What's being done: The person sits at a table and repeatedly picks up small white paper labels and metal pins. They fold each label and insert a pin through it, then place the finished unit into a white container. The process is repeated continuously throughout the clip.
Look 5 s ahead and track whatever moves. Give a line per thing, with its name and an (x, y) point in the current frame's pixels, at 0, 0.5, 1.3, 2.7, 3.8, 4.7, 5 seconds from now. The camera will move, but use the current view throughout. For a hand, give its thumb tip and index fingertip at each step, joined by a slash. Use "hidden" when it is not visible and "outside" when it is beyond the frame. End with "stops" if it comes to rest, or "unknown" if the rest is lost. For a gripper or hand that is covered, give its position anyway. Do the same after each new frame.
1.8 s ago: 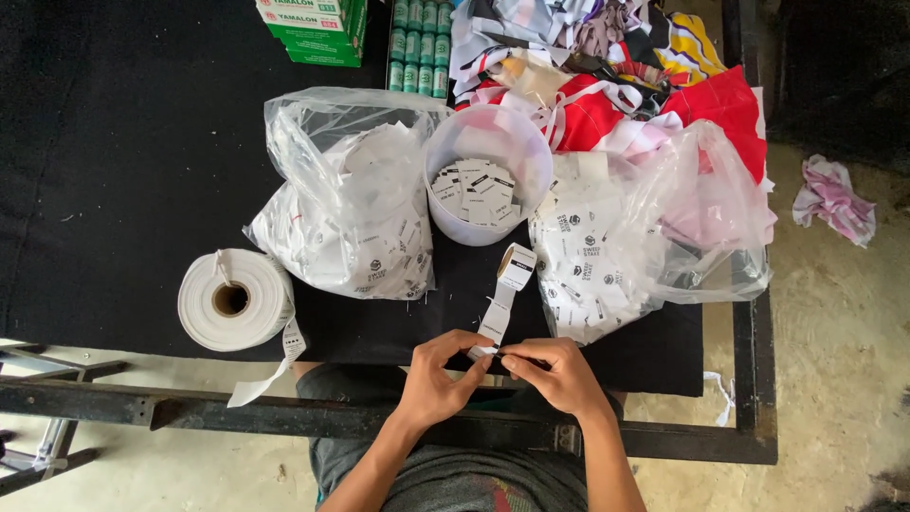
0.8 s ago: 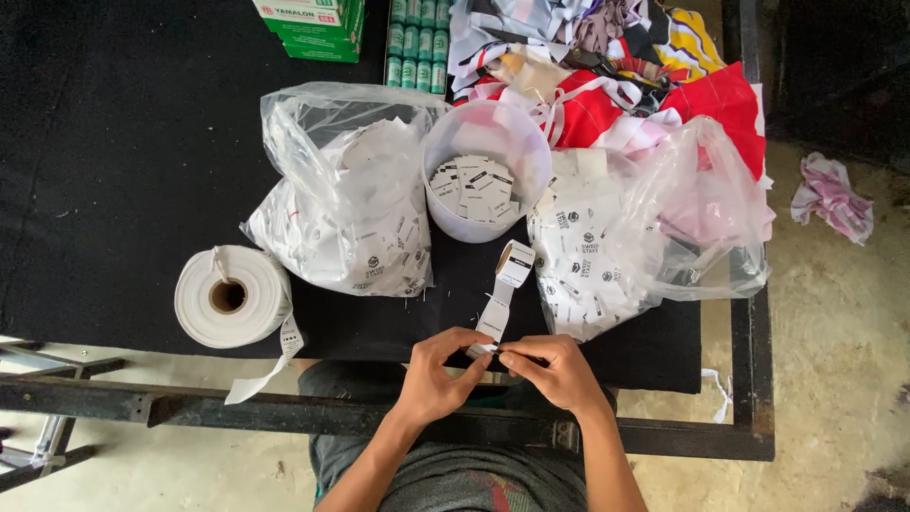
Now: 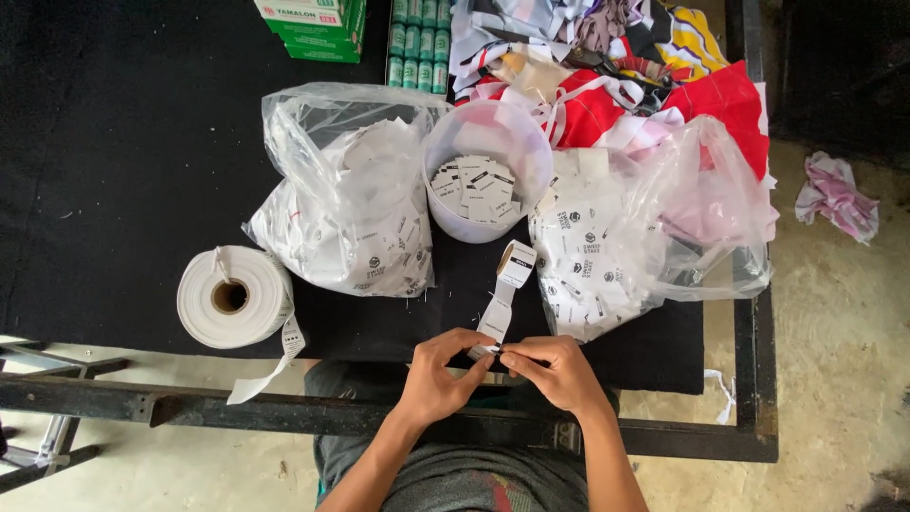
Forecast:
small white printed label: (493, 326) (493, 326) (494, 326) (495, 327) (494, 327) (498, 322) (516, 323)
red and black thread snips: (502, 350) (501, 350) (503, 352) (503, 352) (510, 387) (482, 355) (462, 324)
left hand: (491, 356)/(496, 344) (491, 357)/(495, 343) (494, 358)/(498, 344) (497, 361)/(500, 345) (496, 370)/(502, 334) (485, 355)/(495, 360) (457, 335)/(452, 296)
right hand: (504, 359)/(497, 367) (502, 360)/(494, 362) (501, 360)/(501, 361) (502, 359)/(501, 362) (513, 369)/(517, 362) (498, 355)/(517, 302) (509, 354)/(502, 325)

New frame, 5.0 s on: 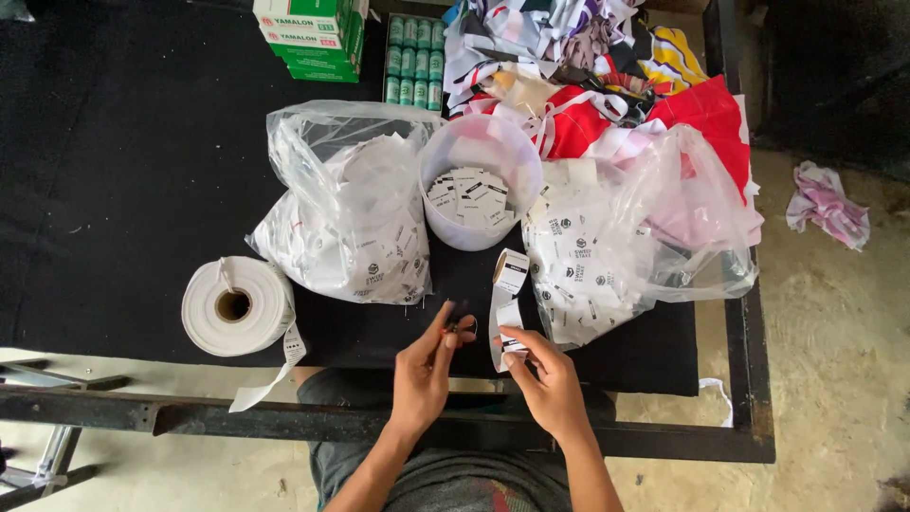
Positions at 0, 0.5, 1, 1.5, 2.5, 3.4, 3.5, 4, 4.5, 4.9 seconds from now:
red and black thread snips: (458, 329) (471, 338) (486, 348) stops
left hand: (453, 339)/(448, 302) (467, 347)/(487, 328) (482, 355)/(487, 358) (483, 354)/(484, 363) (485, 353)/(491, 356) (485, 351)/(492, 353) (485, 351)/(491, 355) (485, 349)/(488, 358) (485, 351)/(489, 354) (485, 350)/(483, 363)

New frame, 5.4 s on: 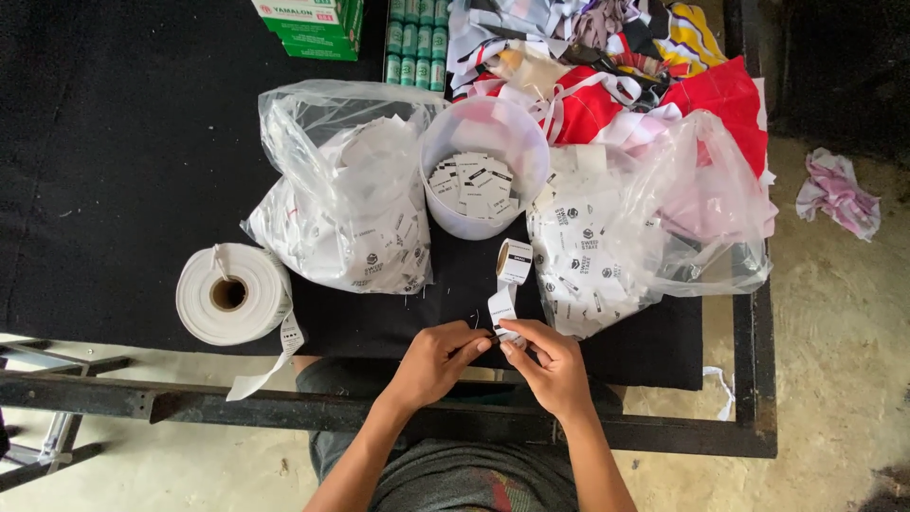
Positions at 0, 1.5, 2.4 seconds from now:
small white printed label: (503, 313) (497, 329) (482, 329)
red and black thread snips: (488, 336) (455, 328) (422, 320)
left hand: (487, 344)/(488, 351) (491, 342)/(456, 350) (470, 319)/(442, 336)
right hand: (505, 346)/(500, 324) (508, 354)/(512, 338) (489, 363)/(490, 370)

